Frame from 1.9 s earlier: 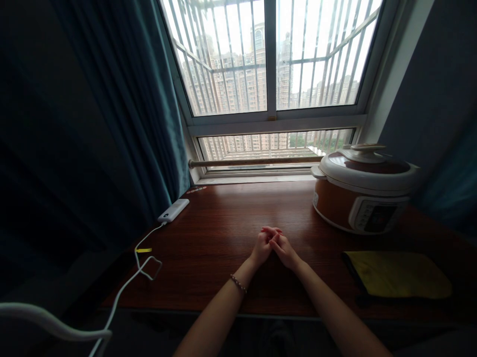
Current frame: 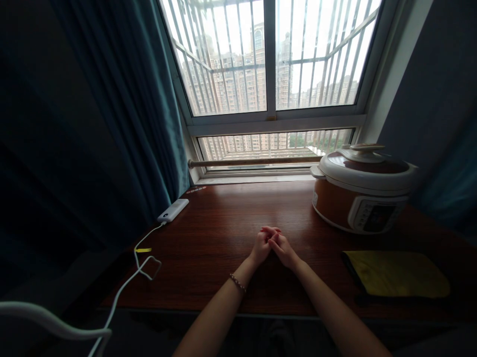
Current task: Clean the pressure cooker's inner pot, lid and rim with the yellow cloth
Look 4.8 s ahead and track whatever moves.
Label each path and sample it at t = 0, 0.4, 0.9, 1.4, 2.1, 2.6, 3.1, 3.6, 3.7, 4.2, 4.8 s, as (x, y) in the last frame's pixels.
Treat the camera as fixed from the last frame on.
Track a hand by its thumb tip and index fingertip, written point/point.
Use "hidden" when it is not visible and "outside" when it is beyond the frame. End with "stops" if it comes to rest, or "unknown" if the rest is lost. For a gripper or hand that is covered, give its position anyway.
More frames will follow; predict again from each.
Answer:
right hand: (269, 240)/(263, 228) (269, 240)/(263, 229) (269, 240)/(263, 229) (269, 240)/(263, 229) (269, 240)/(263, 228) (269, 240)/(263, 228) (269, 240)/(263, 229) (269, 241)/(262, 228) (269, 241)/(263, 228) (268, 242)/(262, 228) (323, 250)/(323, 239)

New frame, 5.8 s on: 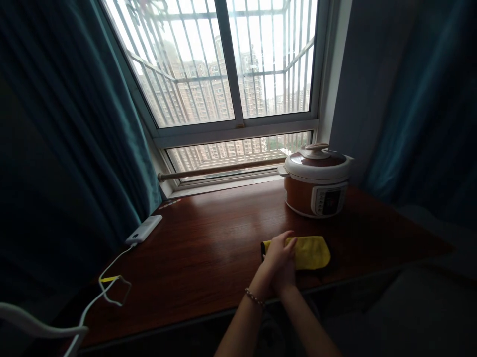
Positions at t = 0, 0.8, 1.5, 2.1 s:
yellow cloth with dark trim: (297, 253) (287, 258) (207, 269) (184, 277)
left hand: (289, 236)/(290, 233) (291, 265)/(285, 246) (207, 276)/(209, 257) (177, 285)/(186, 263)
right hand: (271, 257)/(271, 247) (306, 274)/(303, 258) (312, 281)/(306, 266) (312, 280)/(306, 265)

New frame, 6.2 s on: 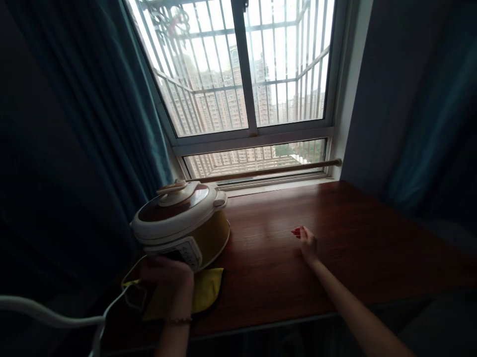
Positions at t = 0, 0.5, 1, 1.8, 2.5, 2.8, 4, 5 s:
brown and white pressure cooker: (183, 228) (185, 224) stops
right hand: (301, 227)/(297, 233) (303, 227)/(297, 234) (303, 229)/(296, 237) (294, 234)/(292, 243) stops

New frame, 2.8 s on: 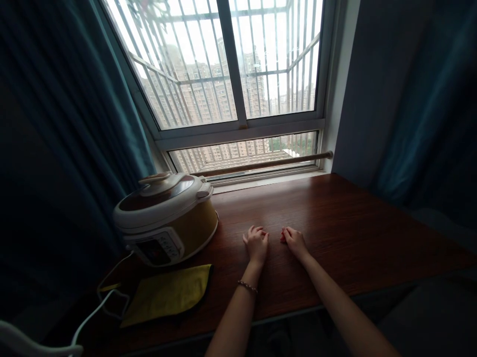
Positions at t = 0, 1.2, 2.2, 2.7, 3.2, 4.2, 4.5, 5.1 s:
yellow cloth with dark trim: (168, 295) (168, 295) (168, 295) (168, 295) (168, 295) (168, 295) (171, 293) (254, 272)
left hand: (267, 234)/(268, 236) (269, 231)/(271, 241) (271, 232)/(272, 240) (271, 232)/(272, 243) (266, 236)/(265, 229) (253, 238)/(246, 228) (206, 291)/(199, 285) (296, 301)/(287, 276)

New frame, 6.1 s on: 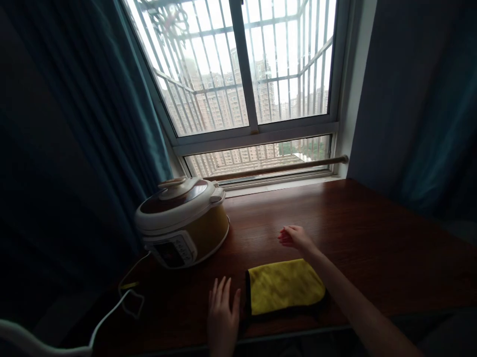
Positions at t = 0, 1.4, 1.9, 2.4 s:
brown and white pressure cooker: (183, 222) (215, 216) (260, 210) (271, 208)
right hand: (283, 224)/(281, 232) (243, 172)/(245, 180) (288, 162)/(291, 174) (307, 160)/(307, 174)

